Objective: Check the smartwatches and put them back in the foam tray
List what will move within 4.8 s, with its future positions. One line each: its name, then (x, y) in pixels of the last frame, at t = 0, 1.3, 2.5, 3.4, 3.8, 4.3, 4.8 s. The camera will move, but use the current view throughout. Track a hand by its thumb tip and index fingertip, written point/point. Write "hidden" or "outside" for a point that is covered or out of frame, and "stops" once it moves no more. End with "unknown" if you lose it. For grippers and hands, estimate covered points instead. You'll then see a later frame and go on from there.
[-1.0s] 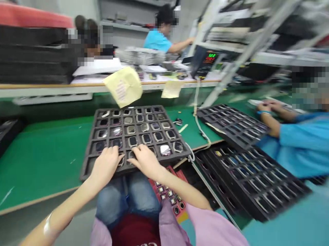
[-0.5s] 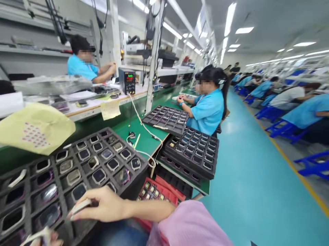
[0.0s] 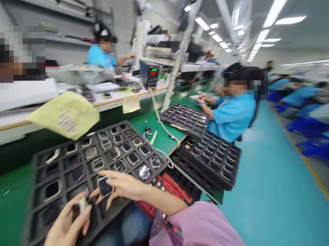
silver smartwatch: hidden (79, 205) (75, 207) (74, 203) (76, 204) (76, 205) (67, 208)
silver smartwatch: (105, 186) (101, 185) (101, 189) (102, 184) (105, 188) (105, 188) (101, 197)
right hand: (107, 182)/(95, 175) (97, 185)/(91, 177) (97, 189)/(91, 180) (99, 181)/(93, 173) (101, 185)/(94, 175) (98, 189)/(93, 178) (106, 201)/(93, 187)

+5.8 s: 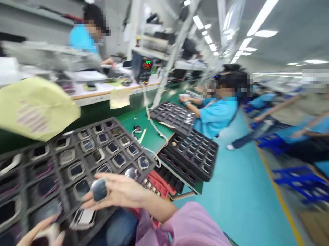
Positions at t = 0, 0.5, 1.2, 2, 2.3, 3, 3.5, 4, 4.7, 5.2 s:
silver smartwatch: hidden hidden (44, 237) (45, 234) (37, 233) (44, 225) (48, 224) (48, 227) (38, 234) outside
silver smartwatch: (100, 189) (101, 194) (91, 193) (89, 196) (90, 194) (90, 189) (92, 191) (91, 194) (104, 187) (104, 187)
right hand: (108, 186)/(93, 177) (107, 194)/(90, 185) (90, 193)/(81, 183) (89, 197)/(81, 186) (89, 196)/(82, 183) (91, 189)/(82, 177) (90, 192)/(83, 177) (88, 196)/(81, 180) (116, 174)/(118, 167) (117, 176)/(121, 173)

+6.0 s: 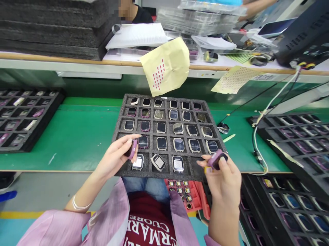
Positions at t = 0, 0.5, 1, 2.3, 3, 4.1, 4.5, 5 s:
purple smartwatch: (217, 160) (193, 155) (186, 160) (181, 160) (179, 158) (176, 163) (199, 160) (202, 170)
purple smartwatch: (132, 148) (139, 153) (145, 158) (140, 154) (143, 153) (150, 160) (145, 157) (143, 156)
left hand: (134, 139)/(140, 135) (147, 156)/(148, 145) (152, 162)/(154, 147) (146, 156)/(149, 144) (152, 159)/(149, 139) (150, 162)/(158, 146) (146, 160)/(150, 145) (146, 160)/(148, 144)
right hand: (216, 155)/(212, 152) (197, 155)/(193, 141) (191, 164)/(185, 148) (184, 163)/(180, 149) (184, 158)/(176, 144) (174, 165)/(172, 146) (192, 166)/(192, 150) (221, 168)/(218, 162)

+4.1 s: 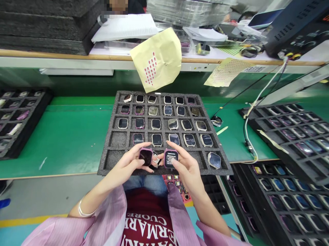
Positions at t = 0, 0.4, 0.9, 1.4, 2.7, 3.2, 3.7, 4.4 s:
purple smartwatch: (171, 159) (195, 154) (197, 163) stops
purple smartwatch: (145, 157) (140, 155) (138, 154) (138, 157) (145, 158) (142, 157) (139, 156) (140, 155)
silver smartwatch: (214, 160) (215, 161) (216, 162) (229, 161) (170, 163) hidden hidden (163, 161)
left hand: (146, 160)/(152, 143) (141, 158)/(145, 142) (141, 158)/(143, 141) (146, 160)/(146, 148) (150, 163)/(154, 154) unknown
right hand: (169, 160)/(167, 141) (188, 160)/(187, 144) (215, 160)/(212, 154) (218, 155)/(219, 148) (172, 169)/(167, 153) unknown

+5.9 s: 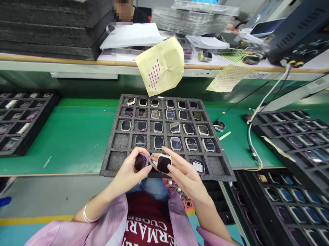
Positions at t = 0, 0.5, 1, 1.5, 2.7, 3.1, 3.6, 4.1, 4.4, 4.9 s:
purple smartwatch: (141, 162) (142, 165) (141, 163) (141, 163) (144, 161) (145, 162) (145, 162) (138, 160) (141, 160) (137, 156)
silver smartwatch: (164, 163) (165, 168) (165, 167) (164, 167) (166, 161) (167, 164) (166, 164) (221, 163) (217, 165) (217, 165)
left hand: (151, 165)/(148, 156) (150, 169)/(147, 162) (149, 168)/(146, 162) (151, 166)/(148, 161) (144, 161)/(151, 147) (143, 165)/(150, 147) (146, 165)/(152, 149) (139, 162)/(143, 146) (144, 161)/(145, 146) (149, 157)/(144, 149)
right hand: (169, 166)/(164, 147) (168, 175)/(164, 159) (168, 174)/(166, 158) (167, 175)/(162, 158) (171, 159)/(164, 145) (169, 163)/(165, 147) (164, 167)/(163, 148) (216, 168)/(214, 154) (222, 158)/(215, 153) (211, 144)/(210, 143)

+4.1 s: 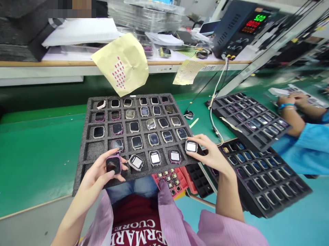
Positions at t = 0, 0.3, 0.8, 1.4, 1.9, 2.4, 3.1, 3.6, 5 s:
purple smartwatch: (114, 165) (117, 164) (113, 161) (118, 161) (119, 167) (120, 163) (118, 163) (117, 166) (121, 162)
silver smartwatch: (182, 134) (182, 134) (184, 133) (146, 152) (144, 162) (143, 159) (141, 159) (142, 160) (144, 158)
left hand: (115, 166)/(118, 149) (120, 165)/(121, 148) (126, 159)/(120, 151) (128, 162)/(126, 146) (128, 167)/(129, 156) (129, 164)/(130, 151) (127, 165)/(128, 148) (126, 168)/(127, 152) (121, 163)/(128, 147)
right hand: (188, 152)/(185, 140) (191, 142)/(186, 139) (182, 132)/(181, 131) (152, 146)/(142, 139) (151, 161)/(140, 148) (148, 161)/(141, 148) (145, 163)/(139, 148) (146, 162)/(140, 149) (146, 156)/(141, 142)

